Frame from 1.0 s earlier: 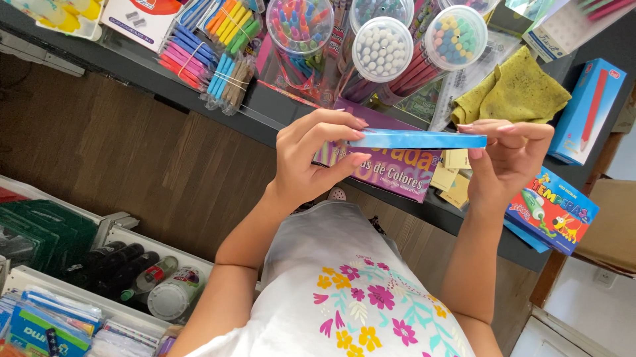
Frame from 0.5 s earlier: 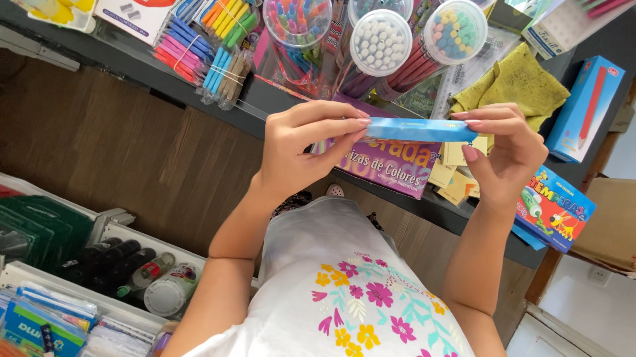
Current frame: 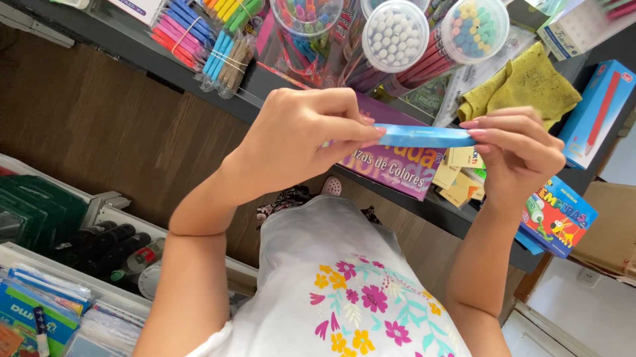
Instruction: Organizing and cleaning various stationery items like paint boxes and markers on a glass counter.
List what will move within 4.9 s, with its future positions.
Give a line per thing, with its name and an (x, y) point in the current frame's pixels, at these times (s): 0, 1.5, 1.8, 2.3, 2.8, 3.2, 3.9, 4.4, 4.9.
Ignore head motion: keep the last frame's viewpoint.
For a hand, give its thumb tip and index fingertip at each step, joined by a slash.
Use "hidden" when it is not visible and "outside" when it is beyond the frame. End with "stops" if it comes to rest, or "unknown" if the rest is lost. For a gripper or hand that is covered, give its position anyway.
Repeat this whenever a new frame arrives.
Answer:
blue and red tempera paint box: (422, 137) (408, 128) (410, 129) (410, 127) (407, 128) (401, 130) (417, 134) stops
left hand: (372, 135)/(379, 136) (368, 132)/(397, 118) (364, 136)/(399, 127) (366, 136)/(407, 122) (373, 134)/(394, 126) (371, 140)/(357, 142) (365, 142)/(357, 127) (367, 135)/(367, 126) (366, 138)/(365, 127)
right hand: (475, 141)/(472, 133) (460, 129)/(445, 121) (451, 125)/(444, 123) (447, 131)/(445, 121) (434, 137)/(441, 123) (435, 141)/(438, 124) (461, 144)/(485, 135) (452, 145)/(506, 125) (453, 146)/(497, 127)

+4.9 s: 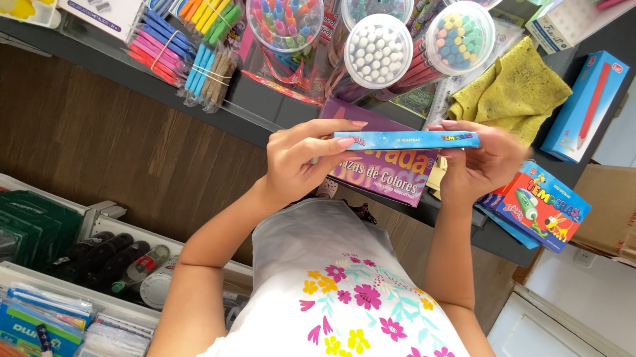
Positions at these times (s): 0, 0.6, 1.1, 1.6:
blue and red tempera paint box: (406, 140) (406, 142) (455, 223) (555, 208)
left hand: (356, 152)/(354, 143) (352, 151)/(347, 146) (387, 233)/(388, 222) (542, 231)/(544, 164)
right hand: (444, 154)/(488, 133) (456, 144)/(475, 147) (531, 236)/(543, 249) (598, 204)/(606, 205)

